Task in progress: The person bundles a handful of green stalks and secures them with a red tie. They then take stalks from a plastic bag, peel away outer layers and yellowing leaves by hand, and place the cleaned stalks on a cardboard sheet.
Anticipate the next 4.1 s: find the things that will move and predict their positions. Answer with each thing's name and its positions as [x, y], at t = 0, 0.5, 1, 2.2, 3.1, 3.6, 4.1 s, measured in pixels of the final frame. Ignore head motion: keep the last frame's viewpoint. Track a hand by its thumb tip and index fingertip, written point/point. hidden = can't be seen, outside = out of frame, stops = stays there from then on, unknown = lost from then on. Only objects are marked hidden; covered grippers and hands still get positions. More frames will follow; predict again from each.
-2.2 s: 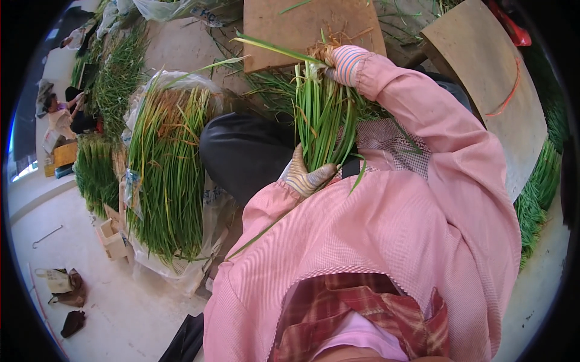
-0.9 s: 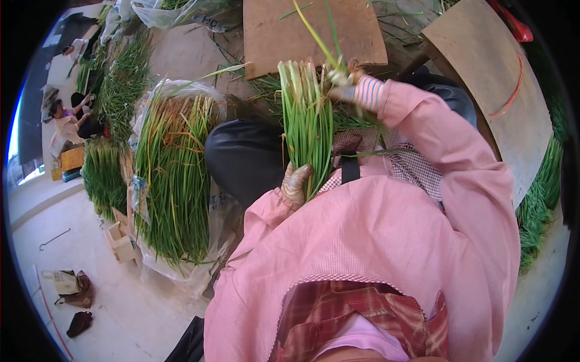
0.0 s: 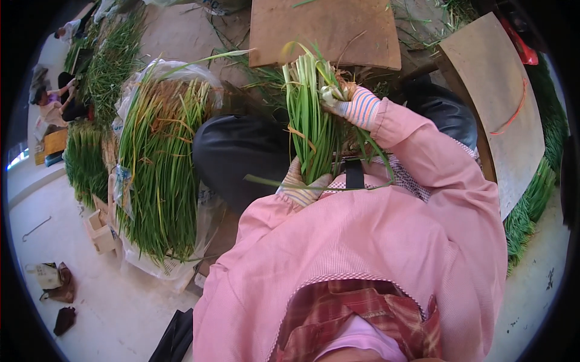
bunch of cleaned green stalks: [311, 118] [333, 117] [341, 130] [341, 112] [415, 55] [345, 1] hidden
handful of peeled leaves and husks: [335, 89] [401, 6] [320, 87] hidden hidden hidden hidden
left hand: [328, 176]/[316, 154] [337, 182]/[326, 149] [339, 183]/[330, 150] [310, 172]/[310, 154] [218, 154]/[205, 137] [290, 162]/[285, 146] [350, 143]/[360, 117]
right hand: [321, 106]/[319, 98] [384, 20]/[381, 18] [338, 99]/[335, 85] [435, 78]/[340, 39] outside outside unknown

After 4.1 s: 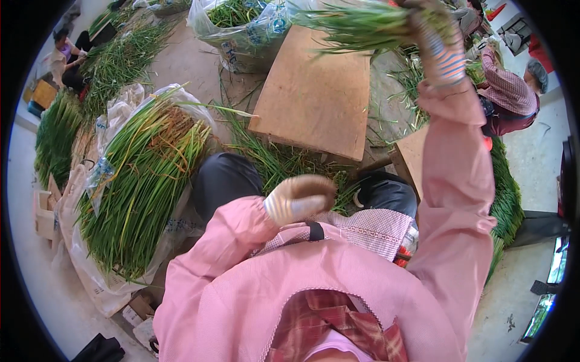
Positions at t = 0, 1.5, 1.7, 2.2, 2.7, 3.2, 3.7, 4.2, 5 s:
bunch of cleaned green stalks: [372, 27] [307, 87] [310, 90] stops
few cleaned green stalks: hidden hidden hidden [317, 118] [327, 106] [309, 133] [302, 141] [296, 156] [296, 158]
left hand: [320, 200]/[329, 184] [309, 162]/[309, 162] [319, 163]/[320, 161] [316, 168]/[317, 163] [312, 171]/[313, 166] [307, 155]/[305, 160] [316, 147]/[315, 145] [300, 156]/[294, 150] [299, 169]/[296, 171]
right hand: [409, 18]/[403, 8] [347, 119]/[349, 111] [326, 127]/[332, 123] [331, 139]/[335, 130] [337, 124]/[335, 129] [327, 180]/[326, 173] [317, 171]/[315, 161] [309, 165]/[305, 162] [315, 159]/[309, 159]

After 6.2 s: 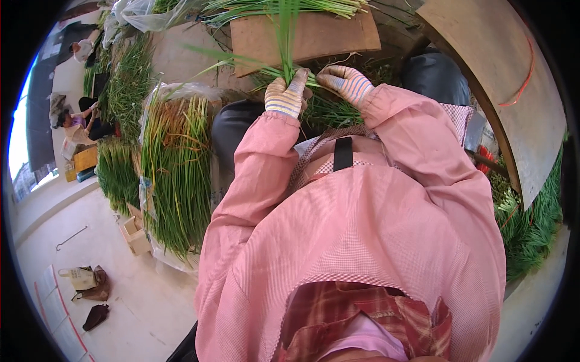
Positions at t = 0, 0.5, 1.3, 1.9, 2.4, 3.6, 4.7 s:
bunch of cleaned green stalks: [299, 6] [299, 6] [299, 6] outside [260, 4] [237, 12] [237, 12]
large bunch of unpeeled green stalks: hidden hidden hidden hidden hidden [203, 174] [210, 188]
few cleaned green stalks: [288, 72] [198, 41] [258, 47] hidden hidden hidden hidden
left hand: [304, 70]/[306, 74] [224, 31]/[230, 34] [273, 46]/[282, 40] [303, 86]/[307, 80] [305, 80]/[312, 76] [234, 140]/[238, 134] [208, 173]/[217, 152]
right hand: [316, 81]/[315, 83] [348, 109]/[358, 103] [319, 92]/[319, 82] [318, 11]/outside [333, 7]/outside [218, 108]/[200, 103] [210, 117]/[188, 103]

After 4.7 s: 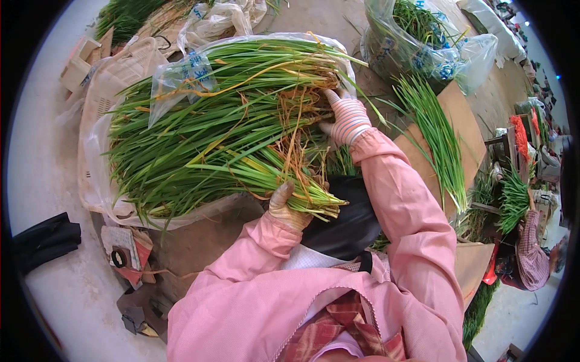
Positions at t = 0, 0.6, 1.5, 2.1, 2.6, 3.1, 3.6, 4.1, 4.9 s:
large bunch of unpeeled green stalks: [240, 167] [239, 161] [230, 165] [226, 164] [228, 162] [230, 158] hidden hidden [243, 144]
left hand: [288, 181]/[308, 171] [281, 180]/[304, 155] [272, 182]/[297, 157] [259, 169]/[279, 143] [264, 172]/[278, 152] [266, 166]/[280, 152] unknown
right hand: [325, 129]/[328, 90] [328, 178]/[331, 154] [291, 154]/[300, 127] [300, 175]/[304, 153] [302, 123]/[301, 71] [319, 196]/[317, 149] [322, 117]/[323, 71] [315, 120]/[309, 90] [300, 137]/[301, 97]

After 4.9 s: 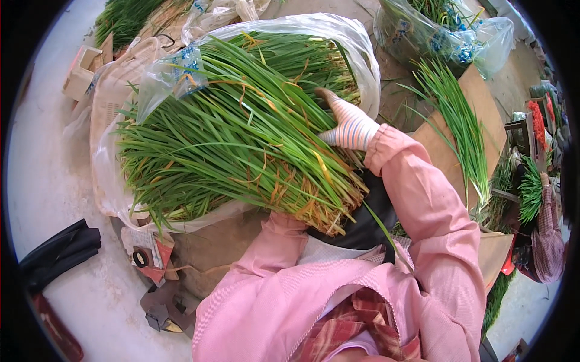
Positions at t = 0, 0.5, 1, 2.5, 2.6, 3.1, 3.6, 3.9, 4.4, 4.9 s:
large bunch of unpeeled green stalks: [258, 145] [255, 141] [249, 158] [440, 132] [437, 125] [437, 129] [453, 111] [458, 124] stops
few loose green stalks: hidden hidden hidden [362, 166] [362, 166] [362, 166] [386, 175] [364, 178] [414, 173] [350, 177]
right hand: [317, 133]/[315, 90] [334, 165]/[314, 122] [387, 269]/[383, 166] [468, 207]/[481, 170] [457, 207]/[476, 166] [451, 198]/[480, 167] [468, 178]/[491, 148] [388, 204]/[389, 173] [451, 160]/[435, 150] [366, 183]/[359, 160]

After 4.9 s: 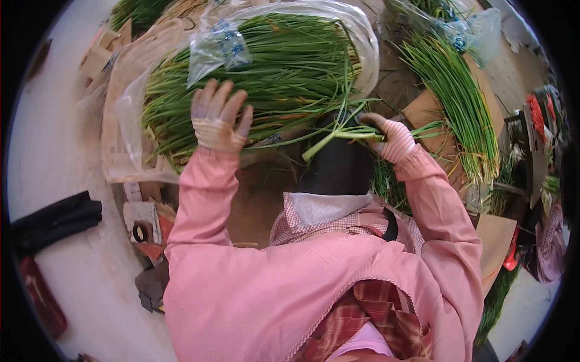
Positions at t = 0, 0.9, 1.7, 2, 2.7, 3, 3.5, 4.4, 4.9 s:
small sprig of green stalks: hidden hidden hidden hidden hidden hidden hidden [277, 218] [437, 174]
left hand: [249, 107]/[243, 92] [319, 102]/[319, 83] [424, 203]/[425, 187] [272, 153]/[270, 149] [240, 173]/[236, 165] [231, 184]/[218, 182] [206, 173]/[199, 172] [251, 228]/[261, 210] [151, 119]/[143, 100]

